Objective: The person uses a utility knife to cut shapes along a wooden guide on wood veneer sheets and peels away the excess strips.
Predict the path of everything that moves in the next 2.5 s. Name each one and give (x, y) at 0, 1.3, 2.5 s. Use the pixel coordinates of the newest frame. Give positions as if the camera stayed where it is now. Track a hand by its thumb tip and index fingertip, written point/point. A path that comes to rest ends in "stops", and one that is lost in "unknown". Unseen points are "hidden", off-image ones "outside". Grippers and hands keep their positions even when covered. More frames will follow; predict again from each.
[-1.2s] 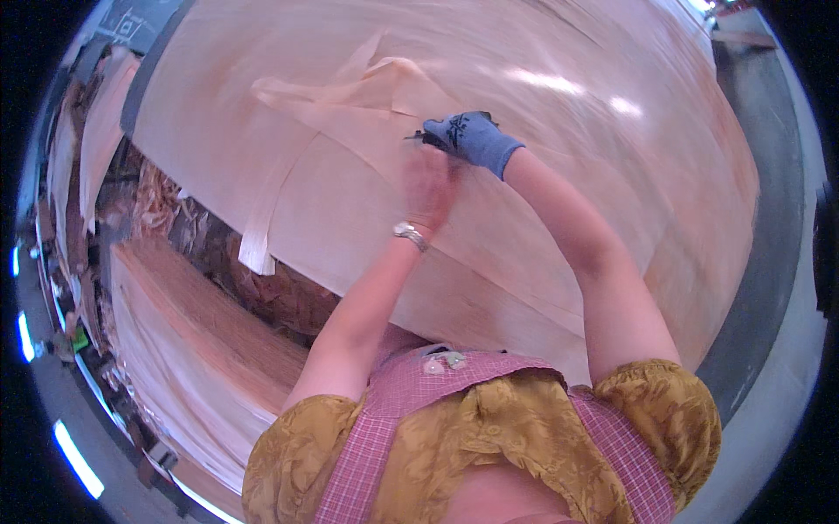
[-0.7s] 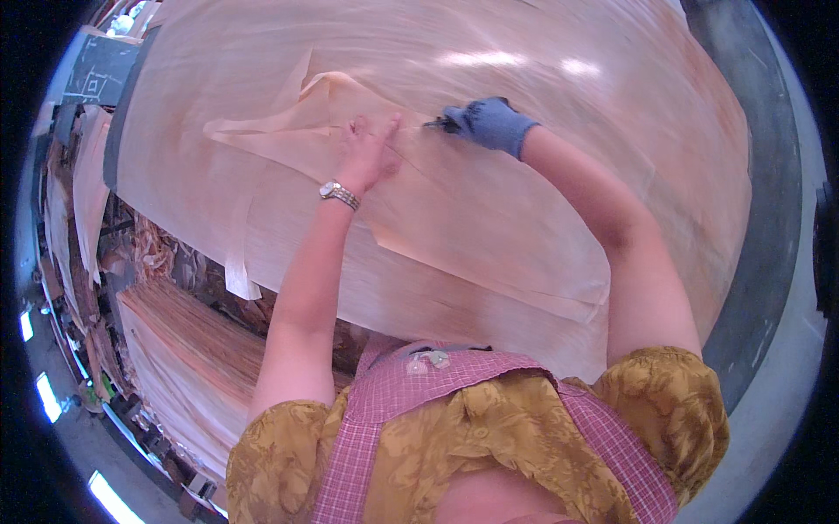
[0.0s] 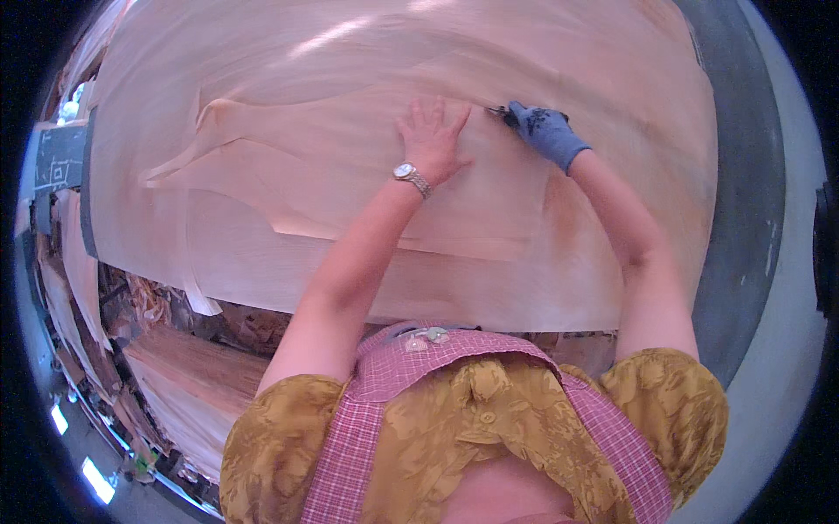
utility knife: (506, 115) (460, 195) (499, 202)
large irregular veneer piece: (380, 183) (380, 183) (426, 189)
veneer offcut strip: (478, 89) (464, 83) (279, 54)
left hand: (469, 163)/(465, 109) (437, 82)/(420, 67) (230, 79)/(238, 69)
right hand: (513, 118)/(517, 111) (464, 204)/(472, 196) (493, 201)/(502, 197)

